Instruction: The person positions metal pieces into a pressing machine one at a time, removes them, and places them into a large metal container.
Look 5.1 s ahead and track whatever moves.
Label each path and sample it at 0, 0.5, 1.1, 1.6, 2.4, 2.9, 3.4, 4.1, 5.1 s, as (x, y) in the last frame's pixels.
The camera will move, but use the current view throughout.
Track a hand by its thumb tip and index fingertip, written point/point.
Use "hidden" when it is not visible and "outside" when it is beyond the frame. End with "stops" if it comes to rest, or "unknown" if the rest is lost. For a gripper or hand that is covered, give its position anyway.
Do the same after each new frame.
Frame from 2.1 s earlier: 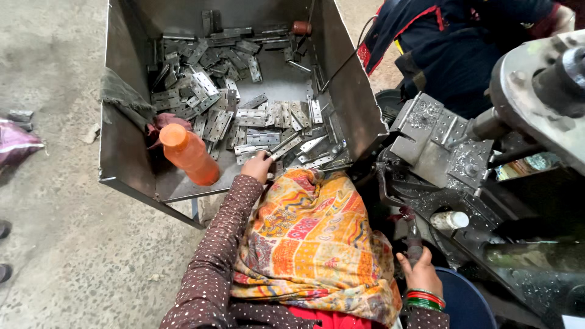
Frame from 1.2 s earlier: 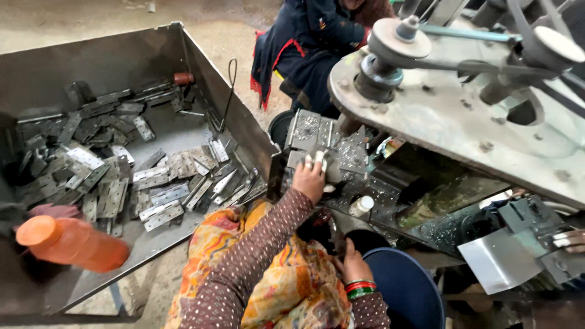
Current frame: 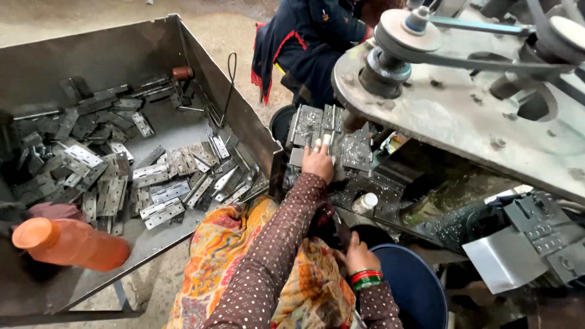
steel hinge: (325, 140) (326, 137) (325, 137) (326, 129) (336, 148) (321, 156) (324, 144) (326, 140) (324, 131)
dark machine lever handle: (344, 234) (344, 239) (340, 241) (336, 244) (345, 235) (344, 235) (334, 246) (335, 243) (338, 240)
left hand: (328, 163)/(326, 162) (327, 161)/(325, 159) (323, 159)/(323, 159) (328, 151)/(326, 153) (343, 156)/(343, 152) (323, 182)/(318, 171) (332, 167)/(325, 159) (326, 162)/(324, 161) (325, 154)/(324, 152)
right hand: (335, 255)/(356, 234) (334, 261)/(354, 234) (327, 262)/(353, 237) (322, 257)/(348, 233) (331, 250)/(356, 234) (333, 252)/(356, 237) (319, 266)/(347, 238) (320, 261)/(346, 238) (329, 257)/(353, 238)

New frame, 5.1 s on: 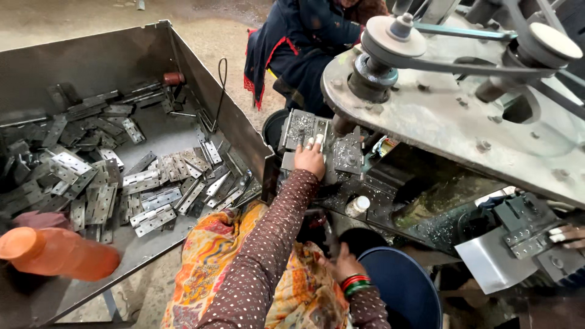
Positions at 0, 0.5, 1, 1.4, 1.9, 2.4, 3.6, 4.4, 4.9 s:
steel hinge: (318, 134) (265, 172) hidden hidden hidden hidden hidden hidden hidden
steel hinge: (189, 196) (189, 196) (196, 190) (213, 190) (324, 160) (321, 146) (320, 148) (324, 135) (324, 149)
dark machine lever handle: (332, 242) (344, 236) (345, 238) (343, 239) (341, 242) (339, 243) (335, 247) (337, 245) (340, 243)
left hand: (320, 157)/(318, 155) (275, 182)/(277, 173) (194, 196)/(193, 190) (209, 195)/(206, 189) (324, 184)/(324, 178) (325, 170)/(321, 163) (321, 167)/(321, 162) (325, 156)/(324, 153) (324, 176)/(321, 176)
right hand: (323, 259)/(347, 240) (335, 250)/(355, 236) (337, 248)/(355, 239) (336, 251)/(355, 239) (334, 253)/(353, 239) (334, 255)/(352, 240) (325, 263)/(350, 243) (328, 260)/(348, 243) (335, 256)/(353, 241)

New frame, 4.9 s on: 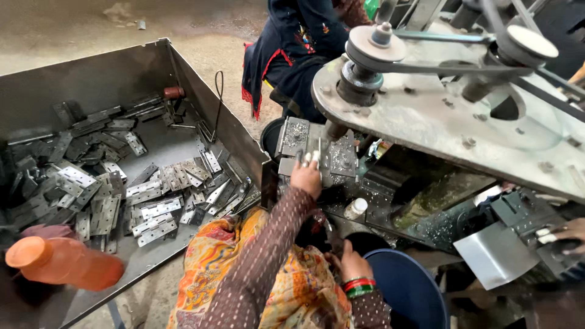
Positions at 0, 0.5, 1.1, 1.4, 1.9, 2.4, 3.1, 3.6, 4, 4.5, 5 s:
steel hinge: (314, 152) (317, 161) (311, 166) (311, 152) (311, 152) (312, 152) (311, 149) (315, 155) (183, 209) hidden hidden
steel hinge: (157, 233) (157, 233) (157, 233) (157, 233) (157, 233) (157, 233) (157, 233) (157, 233) (157, 233) (164, 221) (233, 183)
dark machine lever handle: (335, 244) (335, 240) (335, 241) (335, 243) (332, 248) (329, 256) (331, 251) (336, 250) (345, 241) (348, 240) (338, 246)
left hand: (316, 179)/(313, 178) (320, 171)/(320, 167) (314, 189)/(312, 178) (316, 170)/(313, 162) (314, 171)/(312, 167) (313, 174)/(312, 172) (313, 171)/(310, 171) (319, 176)/(318, 176) (195, 216)/(181, 206) (167, 228)/(167, 225) (227, 187)/(217, 172)
right hand: (331, 257)/(349, 241) (324, 257)/(330, 253) (329, 253)/(348, 242) (329, 254)/(348, 242) (321, 263)/(345, 244) (316, 264)/(335, 244) (320, 269)/(345, 249) (322, 262)/(337, 241) (340, 254)/(358, 244) (341, 251)/(360, 242) (329, 257)/(349, 246)

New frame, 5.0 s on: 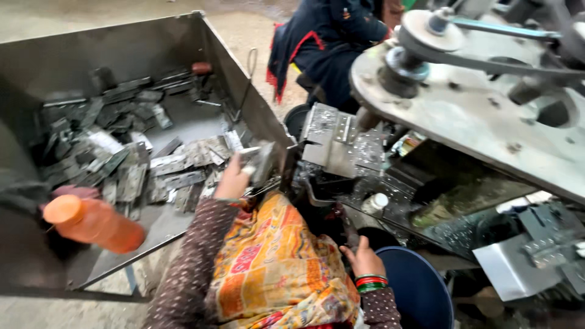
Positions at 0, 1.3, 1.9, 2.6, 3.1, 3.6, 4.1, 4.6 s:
steel hinge: (259, 162) (346, 139) (343, 139) (343, 134) (346, 132) (349, 126) (346, 163) (346, 151)
dark machine lever handle: (352, 238) (357, 235) (352, 244) (352, 241) (349, 243) (344, 249) (356, 234) (356, 235)
left hand: (251, 166)/(242, 150) (345, 167)/(341, 167) (341, 164)/(339, 163) (340, 160)/(339, 160) (340, 159)/(339, 160) (345, 151)/(343, 151) (338, 179)/(341, 168) (346, 162)/(350, 152)
right hand: (342, 247)/(363, 239) (346, 245)/(369, 242) (342, 256)/(366, 239) (346, 255)/(364, 244) (341, 254)/(363, 246) (331, 258)/(358, 243) (347, 243)/(369, 241) (347, 247)/(370, 239)

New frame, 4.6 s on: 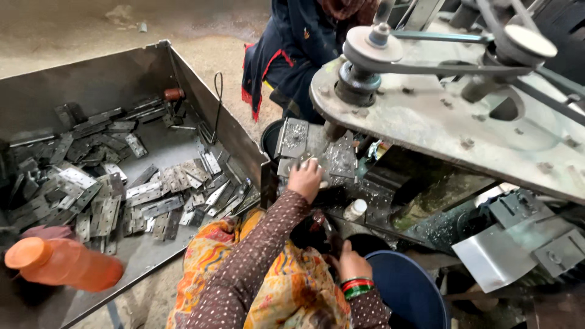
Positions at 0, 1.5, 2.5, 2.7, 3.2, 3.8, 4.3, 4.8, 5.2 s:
steel hinge: (309, 163) (310, 153) (311, 144) (312, 140) (308, 139) (238, 176) hidden hidden hidden
steel hinge: (171, 179) (171, 179) (171, 179) (171, 179) (171, 179) (171, 179) (171, 176) (208, 166) (308, 170)
dark machine lever handle: (335, 243) (326, 255) (333, 246) (327, 253) (327, 247) (340, 242) (345, 247) (339, 248) (336, 251)
left hand: (315, 172)/(318, 162) (314, 173)/(312, 169) (312, 166)/(312, 164) (312, 163)/(312, 162) (311, 162)/(312, 160) (239, 188)/(236, 176) (185, 186)/(178, 176) (209, 181)/(212, 173) (312, 187)/(315, 173)
right hand: (327, 256)/(349, 246) (311, 268)/(340, 247) (326, 262)/(346, 243) (315, 268)/(340, 246) (318, 263)/(343, 247) (334, 254)/(354, 245) (336, 260)/(357, 250) (328, 260)/(350, 251) (330, 263)/(347, 249)

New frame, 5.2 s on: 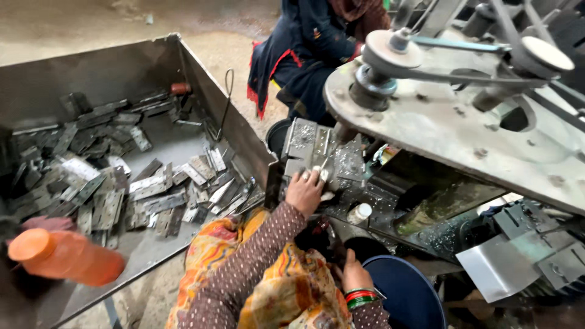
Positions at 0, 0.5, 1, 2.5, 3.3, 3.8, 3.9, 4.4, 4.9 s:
steel hinge: (319, 172) (317, 155) (317, 155) (320, 141) (319, 185) (322, 162) (316, 164) (320, 160) (318, 157)
dark machine lever handle: (339, 253) (340, 247) (330, 261) (339, 249) (341, 247) (339, 244) (338, 246) (339, 249) (330, 263)
left hand: (319, 189)/(323, 175) (326, 182)/(319, 177) (322, 180)/(318, 175) (319, 167)/(319, 167) (323, 198)/(322, 185) (330, 177)/(328, 173) (322, 179)/(321, 169) stops
right hand: (333, 265)/(350, 252) (330, 260)/(353, 253) (314, 271)/(340, 249) (327, 266)/(351, 251) (334, 260)/(354, 247) (333, 259)/(352, 246) (332, 261)/(352, 249) (330, 261)/(351, 250) (315, 278)/(343, 253)

